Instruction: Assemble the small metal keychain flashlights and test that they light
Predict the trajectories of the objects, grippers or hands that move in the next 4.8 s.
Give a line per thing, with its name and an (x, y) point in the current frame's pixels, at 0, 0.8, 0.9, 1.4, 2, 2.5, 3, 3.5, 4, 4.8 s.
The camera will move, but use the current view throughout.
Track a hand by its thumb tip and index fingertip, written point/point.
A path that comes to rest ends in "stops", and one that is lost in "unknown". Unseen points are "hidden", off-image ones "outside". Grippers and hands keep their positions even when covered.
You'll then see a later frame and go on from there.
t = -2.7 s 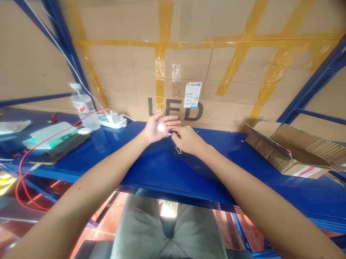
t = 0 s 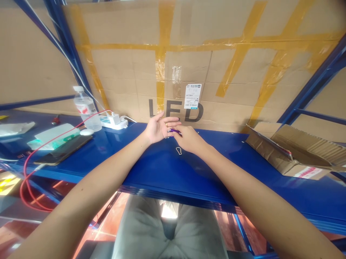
purple keychain flashlight: (174, 130) (172, 134) (172, 134) (171, 135) (167, 134) (167, 134) (167, 135) (172, 136) stops
blue flashlight body: hidden (143, 145) (143, 145) (143, 145) (143, 145) (143, 145) (143, 145) (143, 145) (160, 137) (173, 137)
left hand: (168, 113)/(178, 119) (167, 132)/(168, 131) (167, 132)/(168, 132) (162, 136)/(169, 140) (158, 133)/(166, 134) (160, 135)/(162, 135) (160, 135)/(162, 136) (150, 143)/(146, 140) (163, 133)/(166, 134) (178, 131)/(172, 129)
right hand: (174, 132)/(169, 129) (180, 133)/(180, 135) (180, 131)/(181, 134) (186, 129)/(185, 129) (175, 126)/(175, 124) (172, 132)/(172, 133) (176, 136)/(174, 137) (188, 129)/(187, 131) (187, 134)/(186, 137) (174, 135)/(175, 137)

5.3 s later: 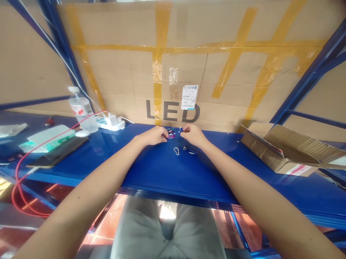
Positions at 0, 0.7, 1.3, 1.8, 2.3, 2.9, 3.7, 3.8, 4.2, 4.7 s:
blue flashlight body: (182, 130) (176, 135) (178, 134) (178, 135) (178, 135) (176, 140) (176, 137) stops
left hand: (166, 140)/(168, 141) (172, 134)/(172, 135) (176, 132)/(176, 134) (169, 131)/(171, 132) (164, 140)/(167, 141) (160, 141)/(163, 144) (168, 134)/(168, 134) (170, 133)/(170, 132) (175, 135)/(175, 135) (177, 138)/(177, 136)
right hand: (182, 135)/(183, 133) (177, 139)/(175, 139) (176, 138)/(175, 137) (178, 137)/(175, 135) (178, 131)/(178, 132) (176, 137)/(175, 138) (175, 139)/(172, 138) (176, 139)/(172, 138) (176, 138)/(173, 137) (173, 138)/(173, 139)

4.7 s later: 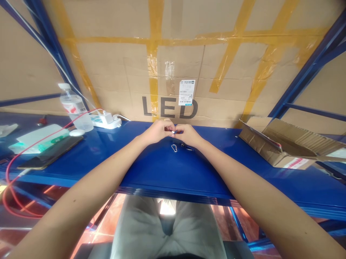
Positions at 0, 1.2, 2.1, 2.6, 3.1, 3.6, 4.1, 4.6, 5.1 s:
blue flashlight body: (175, 133) (175, 134) (175, 134) (175, 134) (176, 134) (172, 135) (171, 134) (170, 129) (161, 119)
flashlight end cap with key ring: (182, 145) (182, 145) (182, 145) (182, 145) (182, 145) (182, 145) (182, 145) (181, 145) (182, 124)
left hand: (175, 135)/(174, 133) (160, 139)/(159, 138) (166, 136)/(166, 135) (174, 133)/(175, 134) (173, 133)/(175, 133) (172, 133)/(174, 131) (174, 131)/(172, 130) (173, 125)/(173, 123) (165, 116)/(166, 114)
right hand: (171, 135)/(171, 136) (174, 137)/(171, 135) (175, 137)/(171, 136) (175, 136)/(172, 136) (174, 136)/(172, 136) (172, 137)/(169, 133) (176, 138)/(173, 130) (182, 147)/(181, 145) (179, 127)/(181, 123)

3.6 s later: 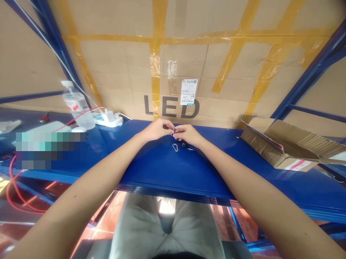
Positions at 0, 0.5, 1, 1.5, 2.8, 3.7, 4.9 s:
blue flashlight body: (174, 134) (172, 133) (171, 128) (163, 118) (173, 127) stops
flashlight end cap with key ring: (183, 145) (183, 145) (182, 144) (184, 123) (177, 126) stops
left hand: (173, 132)/(175, 130) (175, 131)/(173, 129) (174, 124)/(175, 122) (167, 115)/(167, 113) (178, 128)/(175, 127) stops
right hand: (173, 136)/(170, 132) (177, 137)/(174, 130) (182, 146)/(182, 144) (181, 126)/(183, 122) (178, 126)/(175, 126) (180, 127)/(181, 130) (180, 127)/(183, 130)

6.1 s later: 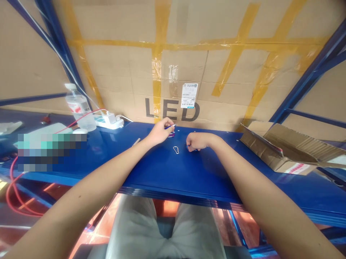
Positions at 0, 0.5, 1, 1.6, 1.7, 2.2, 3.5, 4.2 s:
blue carabiner clip: (190, 150) (181, 131) (180, 131) (180, 132) (179, 130) (180, 131) (180, 133) (180, 129)
left hand: (175, 127)/(174, 126) (180, 131)/(179, 129) (181, 131)/(173, 134) (179, 131)/(171, 133) (179, 131)/(172, 133) (179, 130)/(173, 133) (179, 135)/(176, 137) (174, 132)/(173, 132)
right hand: (190, 153)/(192, 150) (181, 134)/(182, 131) (180, 133)/(180, 136) (180, 132)/(180, 135) (181, 132)/(180, 135) (180, 132)/(179, 132) (177, 136)/(178, 137) (181, 132)/(184, 135)

